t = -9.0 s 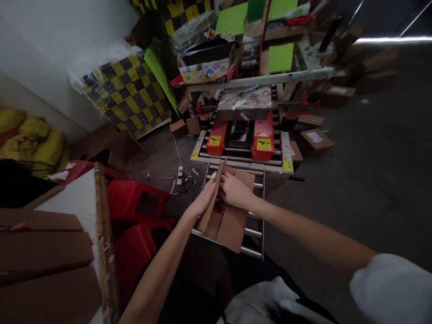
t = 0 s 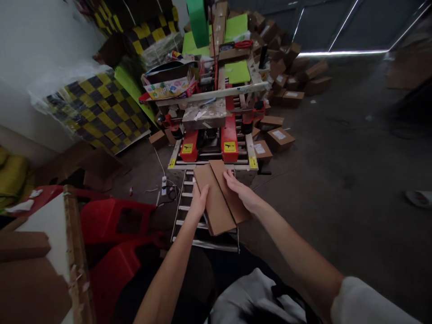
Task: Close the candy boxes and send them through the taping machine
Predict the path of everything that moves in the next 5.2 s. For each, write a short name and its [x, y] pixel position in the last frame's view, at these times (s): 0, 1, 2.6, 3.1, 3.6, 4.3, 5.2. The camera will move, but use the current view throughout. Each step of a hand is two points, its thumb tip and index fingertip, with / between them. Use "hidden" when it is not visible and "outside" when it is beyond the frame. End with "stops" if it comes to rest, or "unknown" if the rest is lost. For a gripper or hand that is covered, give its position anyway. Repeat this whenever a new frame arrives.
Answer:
cardboard candy box: [220, 196] [214, 176] hidden hidden hidden hidden hidden
cardboard candy box: hidden hidden outside [116, 278] [200, 191] [199, 194] [206, 201]
left hand: [206, 183]/[198, 176] [198, 195]/[203, 194] unknown
right hand: [223, 177]/[221, 172] [210, 203]/[203, 171] outside [171, 235]/[164, 197] [221, 174]/[211, 160] [202, 168]/[205, 167] [200, 193]/[193, 181]

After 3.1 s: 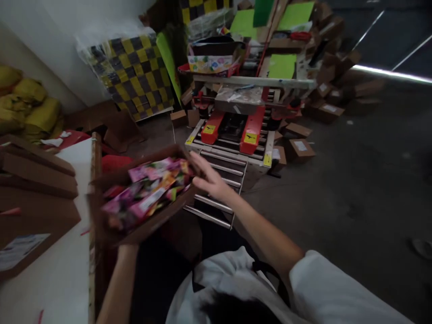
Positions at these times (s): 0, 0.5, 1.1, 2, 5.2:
cardboard candy box: [144, 196] [215, 166] [212, 169] [217, 177] hidden
right hand: [191, 181]/[189, 154] [239, 155]/[233, 141] [222, 146]/[224, 148] [213, 168]/[209, 156] [261, 159]/[250, 161]

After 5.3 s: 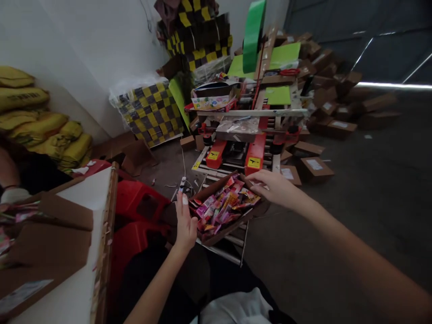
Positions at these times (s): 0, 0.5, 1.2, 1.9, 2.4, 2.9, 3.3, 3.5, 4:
left hand: [195, 217]/[184, 195] [230, 212]/[231, 198] [227, 234]/[230, 208] [224, 208]/[219, 193] [217, 209]/[216, 193] [209, 176]/[217, 172] [224, 191]/[226, 181] [224, 193]/[226, 182] [215, 191]/[220, 183]
right hand: [254, 186]/[246, 185] [252, 181]/[247, 178] [260, 195]/[256, 197] [230, 190]/[238, 194] [223, 194]/[230, 182] [221, 199]/[222, 185] [234, 192]/[240, 174] [232, 190]/[237, 174] [221, 195]/[228, 177]

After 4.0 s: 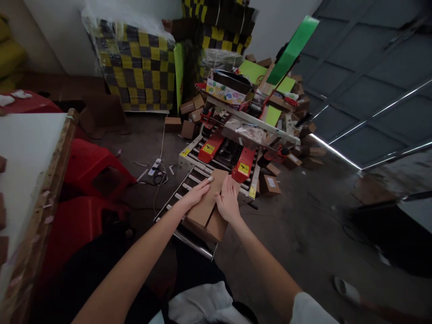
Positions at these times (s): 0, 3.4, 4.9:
right hand: [214, 191]/[225, 176] [223, 194]/[218, 186] [208, 190]/[202, 188]

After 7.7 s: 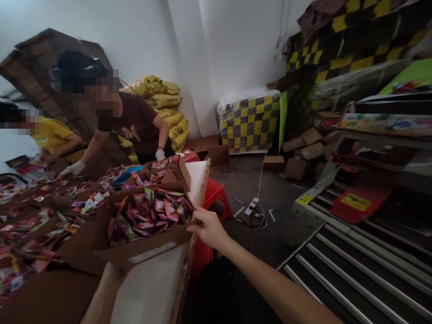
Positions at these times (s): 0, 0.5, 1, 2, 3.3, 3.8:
cardboard candy box: [145, 225] [312, 252] [377, 289] [364, 306] [359, 293] [364, 279]
right hand: [186, 227]/[196, 228] outside outside [378, 285]/[395, 283] outside outside/[415, 283]

